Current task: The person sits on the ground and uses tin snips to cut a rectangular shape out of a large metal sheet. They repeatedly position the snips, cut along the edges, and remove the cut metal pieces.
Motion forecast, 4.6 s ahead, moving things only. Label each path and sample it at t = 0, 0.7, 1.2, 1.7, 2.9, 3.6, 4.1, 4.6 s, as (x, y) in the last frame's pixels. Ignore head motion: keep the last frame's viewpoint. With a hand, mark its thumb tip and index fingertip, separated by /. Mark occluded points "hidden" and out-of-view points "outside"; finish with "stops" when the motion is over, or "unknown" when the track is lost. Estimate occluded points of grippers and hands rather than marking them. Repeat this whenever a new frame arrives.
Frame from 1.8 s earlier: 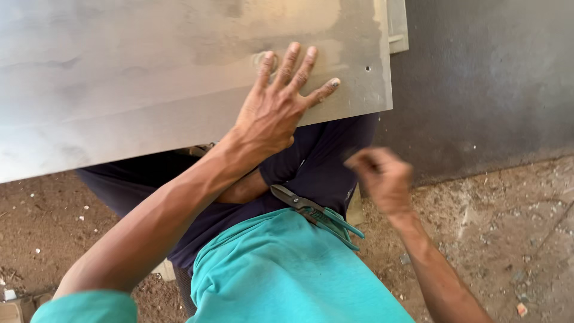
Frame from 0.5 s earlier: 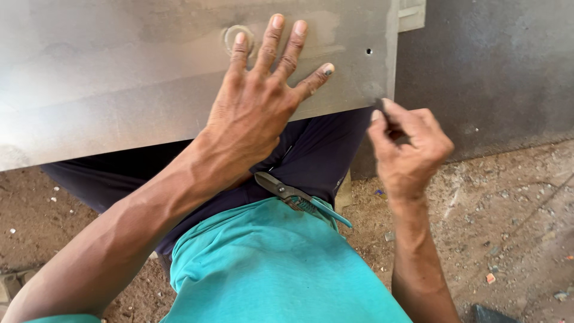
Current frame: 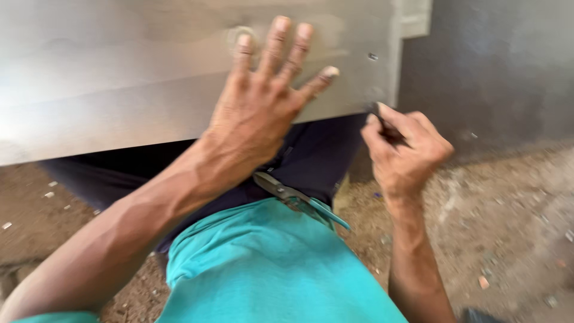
large flat metal sheet: (193, 63) (193, 63) (161, 93) outside (31, 140) (90, 124) (75, 128) (55, 110)
teal-handled tin snips: (297, 198) (297, 198) (287, 184) (242, 166) (260, 166) (268, 157) (263, 156) (306, 127)
small dark metal marking gauge: (384, 124) (339, 115) (313, 110) stops
left hand: (280, 112)/(329, 72) (274, 105)/(332, 72) (256, 86)/(265, 78) (143, 185)/(152, 170) (217, 123)/(229, 120) (238, 130)/(243, 128) (235, 137)/(238, 142) (226, 121)/(234, 112)
right hand: (373, 123)/(380, 115) (367, 124)/(370, 124) (316, 208)/(315, 190) (291, 200)/(278, 186) (260, 228)/(250, 202) (260, 208)/(257, 198) (257, 192)/(256, 189) (303, 180)/(296, 154)

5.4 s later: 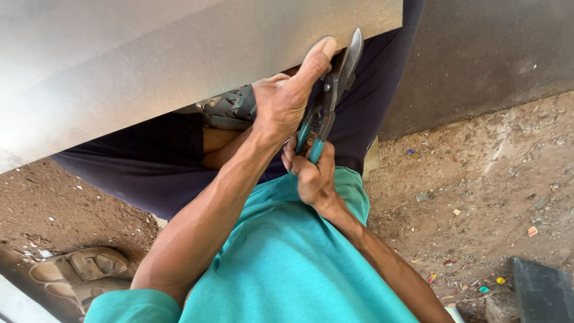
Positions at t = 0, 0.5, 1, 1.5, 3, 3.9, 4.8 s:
large flat metal sheet: (170, 54) (142, 111) (133, 119) (129, 125) (19, 57) (18, 47) (0, 45)
teal-handled tin snips: (327, 103) (343, 163) (291, 130) (288, 129) (325, 150) (360, 148) (285, 149)
rectangular metal offcut strip: (306, 63) (306, 63) (306, 63) (306, 63) (282, 83) hidden hidden
left hand: (331, 49)/(327, 49) (180, 146)/(184, 151) (206, 155)/(199, 135) (203, 158)/(194, 136) (297, 103)/(276, 111) (257, 112)/(266, 118) (237, 94)/(243, 90)
right hand: (301, 159)/(293, 154) (360, 210)/(343, 187) (336, 160)/(320, 146) (325, 149)/(330, 143) (330, 195)/(346, 175) (340, 194)/(336, 180) (270, 202)/(271, 199)

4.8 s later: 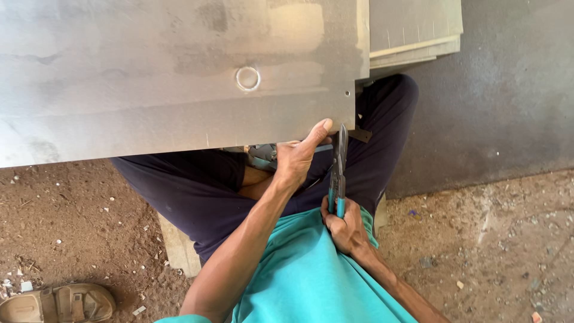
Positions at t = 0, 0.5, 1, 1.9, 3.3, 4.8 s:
large flat metal sheet: (179, 72) (114, 27) (114, 27) (114, 27) (162, 80) (187, 93)
teal-handled tin snips: (339, 175) (359, 183) (351, 185) (363, 225) (337, 204) (321, 146)
left hand: (324, 123)/(324, 122) outside outside (298, 164)/(295, 153) (226, 135)/(233, 141) (240, 117)/(248, 115)
right hand: (329, 216)/(327, 215) (380, 228)/(374, 216) (380, 221)/(383, 202) (388, 175)/(386, 164) (359, 238)/(369, 222) (351, 181)/(350, 180)

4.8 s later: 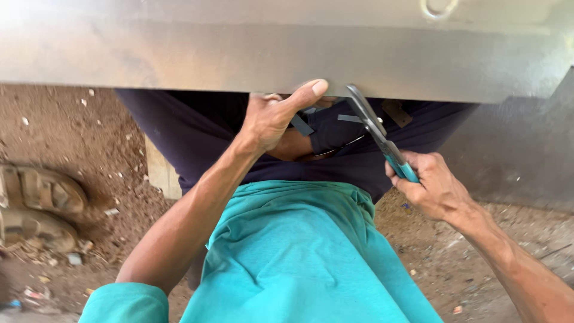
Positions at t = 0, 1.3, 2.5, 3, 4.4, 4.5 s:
large flat metal sheet: (278, 45) (280, 65) (160, 125) (195, 95) (185, 89) (185, 89)
teal-handled tin snips: (382, 139) (414, 149) (327, 137) (344, 118) (369, 201) (369, 201)
left hand: (321, 89)/(323, 85) (387, 129)/(383, 94) (231, 123)/(252, 118) (255, 105)/(265, 95) (324, 136)/(306, 108) (270, 152)/(247, 130)
right hand: (401, 184)/(396, 181) (391, 191)/(387, 183) (364, 174)/(346, 162) (385, 162)/(372, 153) (359, 156)/(363, 148) (328, 140)/(335, 119)

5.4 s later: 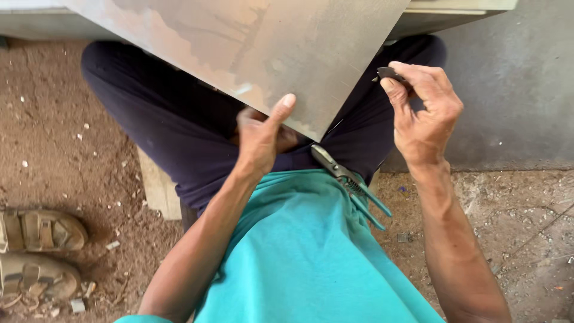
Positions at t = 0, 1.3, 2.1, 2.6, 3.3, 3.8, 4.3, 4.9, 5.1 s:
large flat metal sheet: (265, 49) (267, 11) (247, 13) (291, 20) (410, 34) (387, 38) (295, 31) (237, 37) (243, 41)
teal-handled tin snips: (348, 181) (348, 181) (348, 181) (348, 181) (446, 157) (439, 147) (358, 171) (290, 147) (276, 149)
small dark metal marking gauge: (392, 75) hidden (373, 72) (379, 106) (385, 141) stops
left hand: (289, 103)/(289, 105) (327, 100)/(325, 109) (314, 92)/(316, 107) (297, 90)/(296, 89) (457, 101)/(456, 104) (454, 98)/(451, 102) (214, 93)/(221, 94) (238, 135)/(244, 137) (242, 137)/(248, 139)
right hand: (389, 86)/(397, 72) (387, 144)/(386, 144) (390, 78)/(391, 68) (380, 227)/(386, 198) (433, 203)/(414, 178) (424, 192)/(410, 185) (383, 203)/(368, 187) (336, 178)/(332, 175) (327, 180)/(319, 175)

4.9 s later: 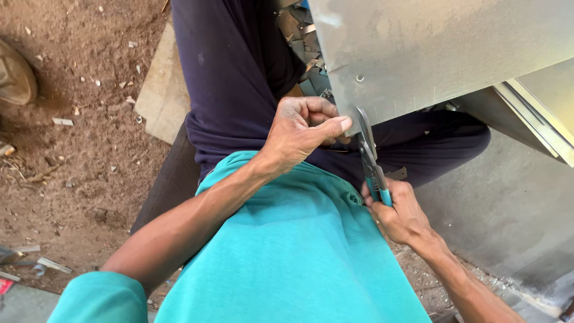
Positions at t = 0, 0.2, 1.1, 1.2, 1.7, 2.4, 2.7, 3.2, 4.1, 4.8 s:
large flat metal sheet: (435, 49) (434, 55) (434, 49) (434, 49) (432, 48) (362, 43) (365, 33) (421, 69) (483, 127) (392, 70)
teal-handled tin snips: (371, 161) (370, 161) (363, 146) (361, 145) (389, 193) (340, 130) (353, 110) (426, 178) (432, 210) (379, 195)
rectangular metal offcut strip: hidden (351, 125) (323, 118) (318, 104) (327, 169) hidden hidden hidden hidden hidden
left hand: (345, 125)/(342, 127) (346, 128)/(342, 131) (327, 132)/(323, 129) (312, 110)/(309, 100) (364, 155)/(363, 129) (267, 93)/(276, 72) (264, 72)/(270, 66) (411, 130)/(405, 118) (485, 195)/(475, 188) (355, 113)/(346, 92)
right hand: (373, 205)/(366, 198) (373, 204)/(366, 195) (373, 188)/(370, 188) (371, 190)/(367, 189) (385, 224)/(378, 218) (367, 174)/(350, 155) (376, 150)/(371, 145) (399, 215)/(391, 204) (410, 234)/(404, 223) (379, 220)/(375, 216)

